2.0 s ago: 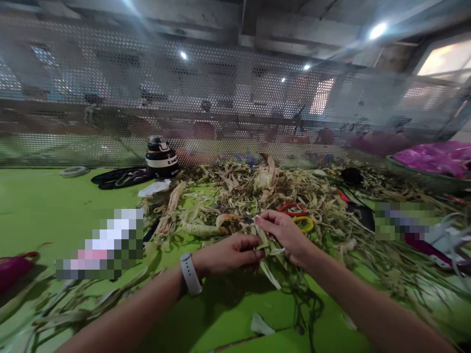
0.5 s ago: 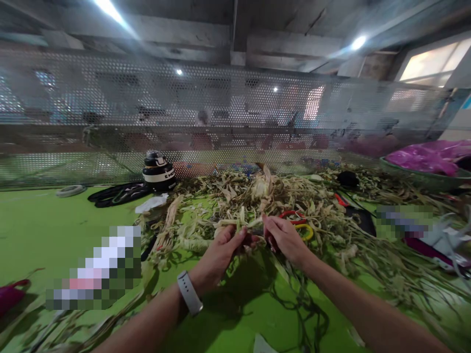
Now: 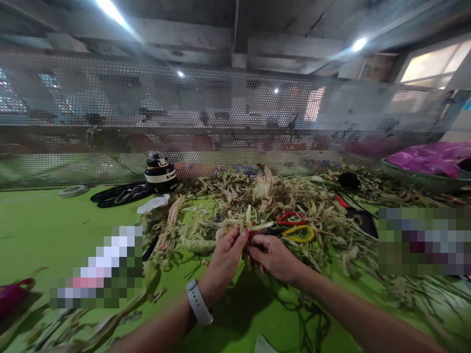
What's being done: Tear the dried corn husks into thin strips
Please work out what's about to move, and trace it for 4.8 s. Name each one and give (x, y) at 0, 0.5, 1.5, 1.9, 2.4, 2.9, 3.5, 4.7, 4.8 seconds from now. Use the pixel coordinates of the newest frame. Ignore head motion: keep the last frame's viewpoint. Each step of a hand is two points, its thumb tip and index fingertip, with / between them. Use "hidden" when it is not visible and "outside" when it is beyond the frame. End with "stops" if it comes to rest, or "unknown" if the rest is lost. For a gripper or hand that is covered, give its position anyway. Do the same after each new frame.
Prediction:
pale green corn husk piece: (248, 228) (247, 234) (251, 248) (248, 233) (243, 231) (243, 231) (240, 228) (256, 245) (254, 243)
right hand: (242, 250)/(246, 257) (254, 244)/(259, 255) (256, 230)/(264, 246) (273, 215)/(274, 232) (249, 248)/(256, 257) (258, 228)/(260, 247) (255, 231)/(265, 249) (262, 217)/(266, 237) (260, 223)/(274, 243)

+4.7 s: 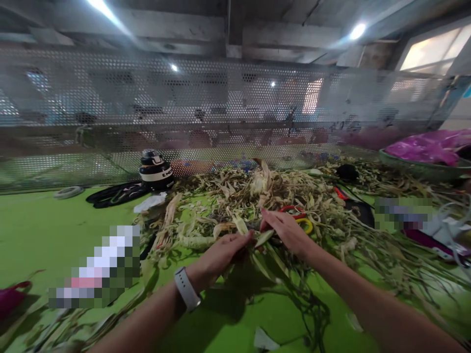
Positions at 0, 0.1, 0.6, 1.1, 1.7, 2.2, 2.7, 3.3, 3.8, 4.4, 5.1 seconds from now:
pale green corn husk piece: (254, 240) (251, 238) (250, 241) (253, 249) (252, 256) (251, 255) (251, 255) (251, 255) (255, 239) (238, 221) (236, 222)
left hand: (256, 236)/(258, 252) (253, 233)/(256, 245) (257, 239)/(257, 249) (264, 252)/(265, 260) (270, 267)/(264, 271) (270, 266)/(264, 270) (269, 266)/(263, 270) (268, 266)/(264, 268) (258, 240)/(256, 249) (236, 216)/(242, 218) (241, 221)/(242, 221)
right hand: (259, 212)/(264, 232) (258, 218)/(272, 237) (255, 220)/(267, 235) (247, 232)/(260, 247) (242, 249)/(262, 258) (242, 249)/(261, 257) (242, 249)/(260, 258) (242, 249)/(261, 257) (262, 211)/(266, 230) (265, 218)/(265, 219) (246, 241)/(253, 251)

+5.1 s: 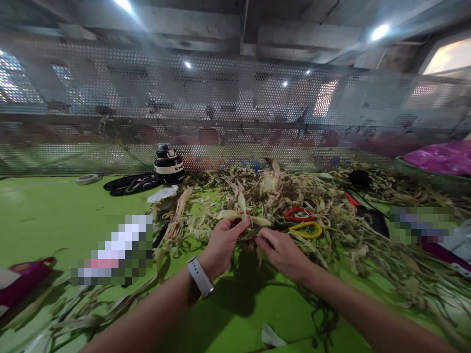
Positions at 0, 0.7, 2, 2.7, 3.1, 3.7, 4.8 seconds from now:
pale green corn husk piece: (247, 219) (257, 223) (256, 228) (263, 221) (253, 223) (258, 228) (256, 231)
left hand: (252, 218)/(252, 219) (261, 229)/(260, 224) (259, 239)/(257, 243) (264, 229)/(259, 222) (253, 220)/(249, 222) (260, 227)/(259, 230) (261, 229)/(255, 225)
right hand: (256, 238)/(262, 249) (263, 225)/(265, 229) (269, 225)/(267, 227) (269, 220)/(268, 221) (262, 233)/(255, 232) (268, 220)/(268, 217) (263, 224)/(266, 225)

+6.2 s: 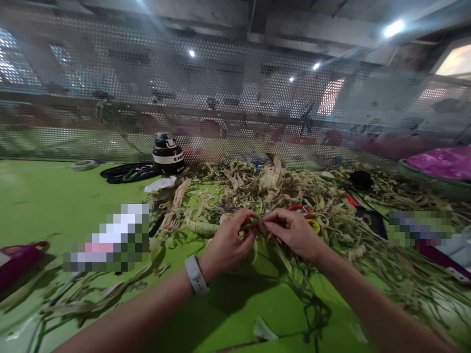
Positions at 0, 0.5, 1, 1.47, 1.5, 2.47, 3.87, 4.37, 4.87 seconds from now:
pale green corn husk piece: (258, 228) (260, 226) (257, 229) (261, 235) (262, 237) (265, 243) (253, 216) (249, 215) (265, 242)
left hand: (255, 232)/(260, 220) (257, 233)/(265, 220) (252, 226)/(261, 220) (253, 242)/(261, 224) (253, 243)/(261, 226) (274, 252)/(273, 267) (259, 217)/(256, 228) (252, 211)/(249, 219) (275, 241)/(270, 258)
right hand: (264, 225)/(263, 226) (264, 224)/(266, 216) (264, 228)/(264, 213) (264, 222)/(265, 227) (263, 223)/(264, 229) (262, 218)/(266, 225) (262, 227)/(271, 241) (262, 228)/(273, 244) (262, 221)/(265, 233)

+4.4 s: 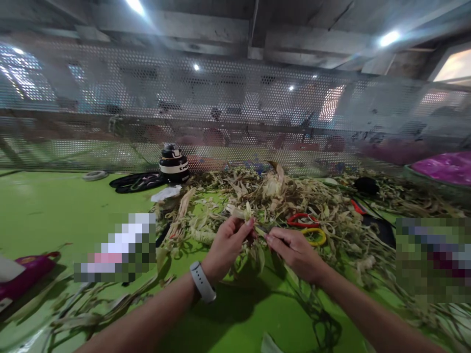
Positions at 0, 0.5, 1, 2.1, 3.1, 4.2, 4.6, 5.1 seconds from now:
pale green corn husk piece: (253, 225) (270, 253) (259, 224) (264, 236) (271, 259) (266, 244) (261, 233) (255, 228)
left hand: (256, 221)/(254, 229) (280, 252)/(276, 269) (266, 229)/(266, 222) (271, 237)/(271, 248) (282, 264)/(278, 278) (274, 242)/(263, 257) (264, 229)/(264, 241) (260, 225)/(256, 228)
right hand: (266, 238)/(278, 254) (267, 231)/(270, 243) (262, 249)/(265, 252) (277, 216)/(285, 242) (268, 242)/(262, 244) (271, 227)/(283, 242) (278, 217)/(280, 242) (268, 238)/(281, 256)

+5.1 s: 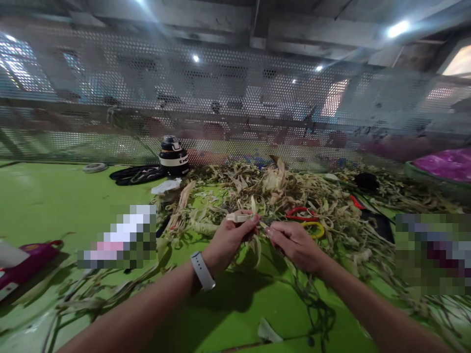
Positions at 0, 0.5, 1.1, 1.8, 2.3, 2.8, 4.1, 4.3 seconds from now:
pale green corn husk piece: (254, 220) (255, 217) (253, 221) (259, 229) (266, 238) (265, 230) (269, 244) (268, 242)
left hand: (259, 217)/(255, 220) (260, 218)/(259, 214) (256, 216)/(250, 214) (262, 218)/(267, 222) (273, 241)/(272, 237) (267, 228)/(267, 226) (283, 254)/(279, 270) (277, 245)/(281, 256)
right hand: (267, 230)/(279, 247) (257, 236)/(254, 236) (254, 244)/(262, 253) (275, 214)/(263, 233) (261, 230)/(265, 238) (273, 211)/(268, 235) (267, 228)/(266, 246) (272, 224)/(269, 235)

